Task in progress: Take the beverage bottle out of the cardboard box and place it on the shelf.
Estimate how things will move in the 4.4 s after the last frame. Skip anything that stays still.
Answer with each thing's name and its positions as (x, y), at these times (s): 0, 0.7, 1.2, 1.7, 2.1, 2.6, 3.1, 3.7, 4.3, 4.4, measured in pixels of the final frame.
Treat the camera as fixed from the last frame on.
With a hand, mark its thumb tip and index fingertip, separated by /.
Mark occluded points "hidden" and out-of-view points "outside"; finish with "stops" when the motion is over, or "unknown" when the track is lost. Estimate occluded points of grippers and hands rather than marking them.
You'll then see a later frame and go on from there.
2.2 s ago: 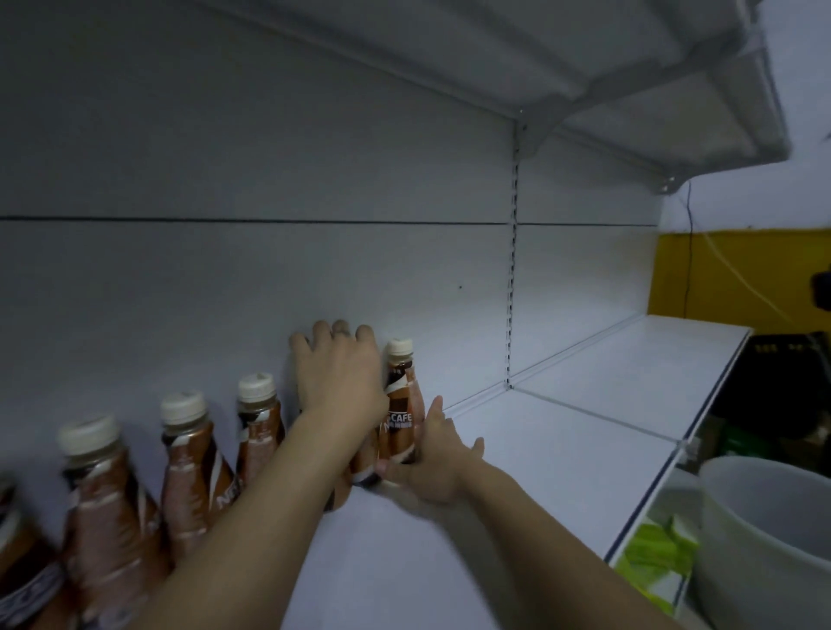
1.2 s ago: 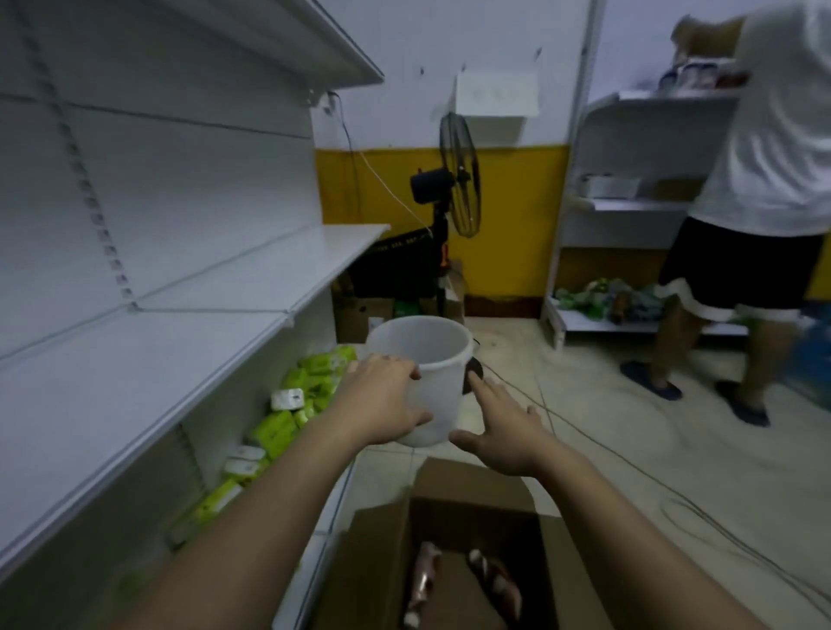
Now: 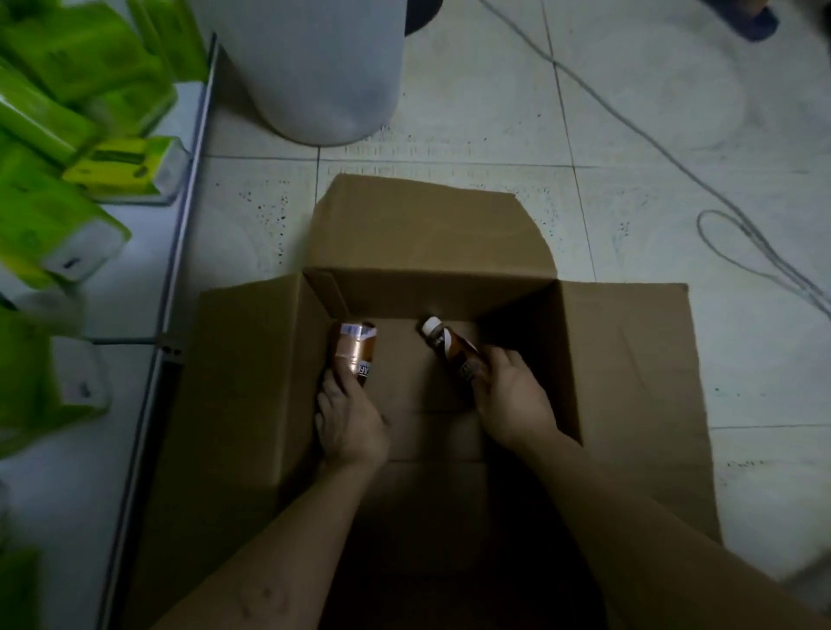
brown Nescafe bottle with white cap: (353, 355) (374, 365) (395, 401) hidden hidden hidden hidden hidden hidden hidden
brown Nescafe bottle with white cap: (456, 351) (440, 375) (490, 412) hidden hidden hidden hidden hidden hidden hidden
left hand: (384, 414)/(335, 355) (393, 410)/(352, 363) (408, 385)/(385, 352) unknown
right hand: (475, 373)/(483, 344) (424, 419)/(457, 393) (475, 460)/(494, 417) unknown

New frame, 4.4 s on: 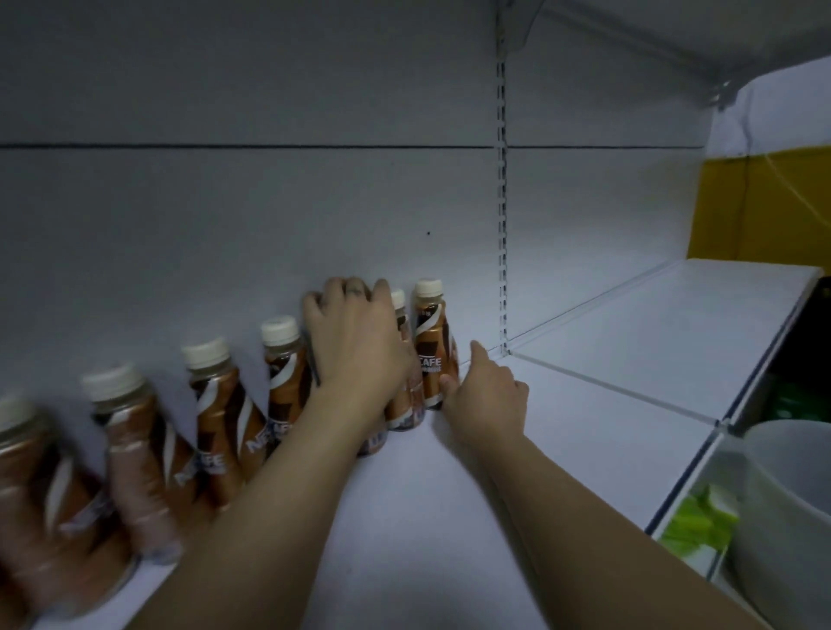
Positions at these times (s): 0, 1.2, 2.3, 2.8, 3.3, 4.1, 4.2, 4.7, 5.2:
brown Nescafe bottle with white cap: (227, 426) (227, 426) (227, 426) (227, 426) (227, 426) (205, 446) (204, 446) (196, 448) (191, 452)
brown Nescafe bottle with white cap: (145, 468) (145, 468) (145, 468) (145, 468) (145, 468) (146, 474) (147, 472) (138, 476) (140, 483)
brown Nescafe bottle with white cap: (52, 513) outside (18, 527) (20, 525) (39, 545) stops
left hand: (407, 331)/(382, 283) outside outside outside (55, 436)/(52, 351) (147, 388)/(148, 344) (147, 388)/(151, 345) (129, 392)/(146, 350) (159, 409)/(153, 348)
right hand: (445, 369)/(467, 347) outside outside/(4, 392) outside (187, 349)/(205, 315) (184, 378)/(202, 322) (182, 378)/(203, 321) (172, 380)/(201, 322) (183, 392)/(211, 318)

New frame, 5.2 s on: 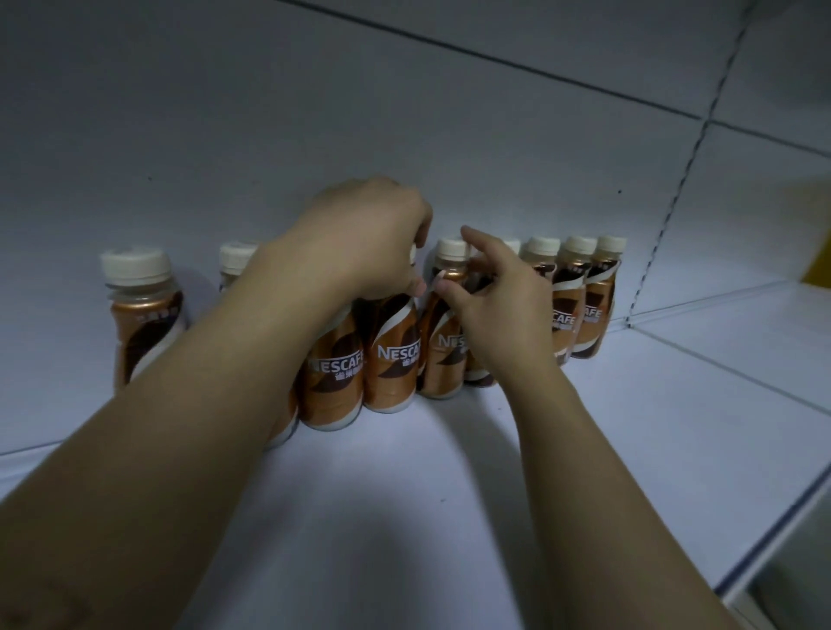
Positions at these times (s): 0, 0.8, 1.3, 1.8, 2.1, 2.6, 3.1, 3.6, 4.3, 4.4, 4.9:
brown Nescafe bottle with white cap: (569, 301) (569, 301) (569, 301) (569, 301) (569, 301) (569, 301) (569, 301) (569, 301) (569, 301) (569, 301) (590, 307)
brown Nescafe bottle with white cap: (541, 266) (541, 266) (541, 266) (545, 310) (537, 310) (533, 312) (535, 310) (534, 310) (545, 323) stops
brown Nescafe bottle with white cap: (480, 364) (480, 364) (480, 364) (508, 320) (503, 326) (499, 332) (499, 332) (499, 325) (511, 337) stops
brown Nescafe bottle with white cap: (445, 327) (450, 324) (455, 332) (459, 344) stops
brown Nescafe bottle with white cap: (392, 343) (433, 285) stops
left hand: (429, 286)/(423, 236) (461, 268)/(447, 215) (475, 277)/(471, 228) (514, 269)/(525, 214) (528, 266)/(517, 235) (526, 255)/(503, 239) (510, 271)/(497, 240) (509, 295)/(493, 233) (502, 263)/(484, 194) (551, 236)/(526, 177) (584, 249)/(589, 230)
right hand: (439, 278)/(467, 222) (500, 188)/(511, 163) (528, 239)/(541, 218) (530, 261)/(559, 236) (511, 278)/(543, 251) (532, 290)/(542, 256) (520, 284)/(540, 258) (526, 285)/(543, 252) (585, 226)/(602, 204) (618, 230)/(629, 213) (598, 284)/(625, 267)

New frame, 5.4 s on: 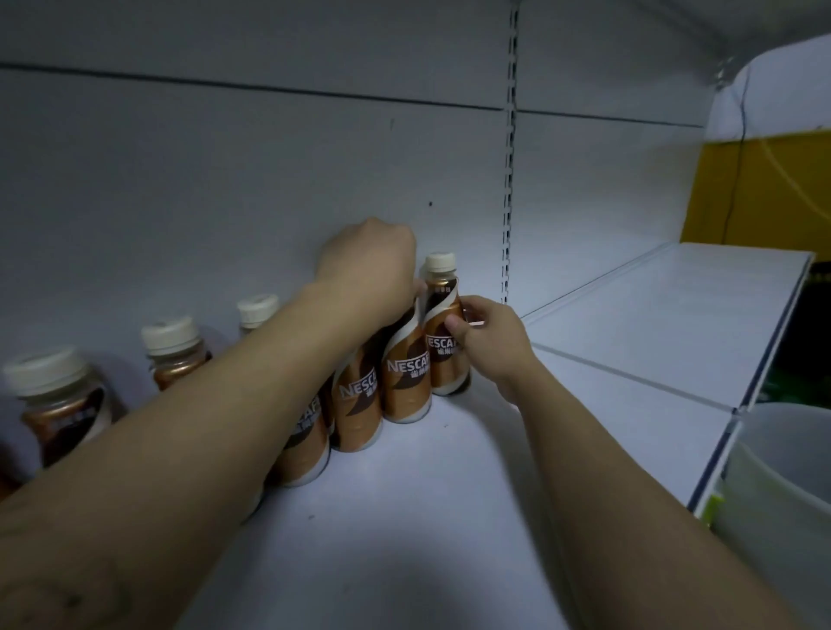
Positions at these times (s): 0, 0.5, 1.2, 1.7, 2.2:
brown Nescafe bottle with white cap: (444, 326) (441, 329) (439, 332) (438, 328) (427, 319)
left hand: (423, 279)/(396, 267) (413, 306)/(384, 276) (411, 323)/(384, 266) (398, 309)/(376, 243) (208, 366)/(191, 262)
right hand: (448, 320)/(444, 304) (439, 327)/(442, 312) (427, 346)/(438, 321) (420, 351)/(456, 315) (291, 437)/(346, 321)

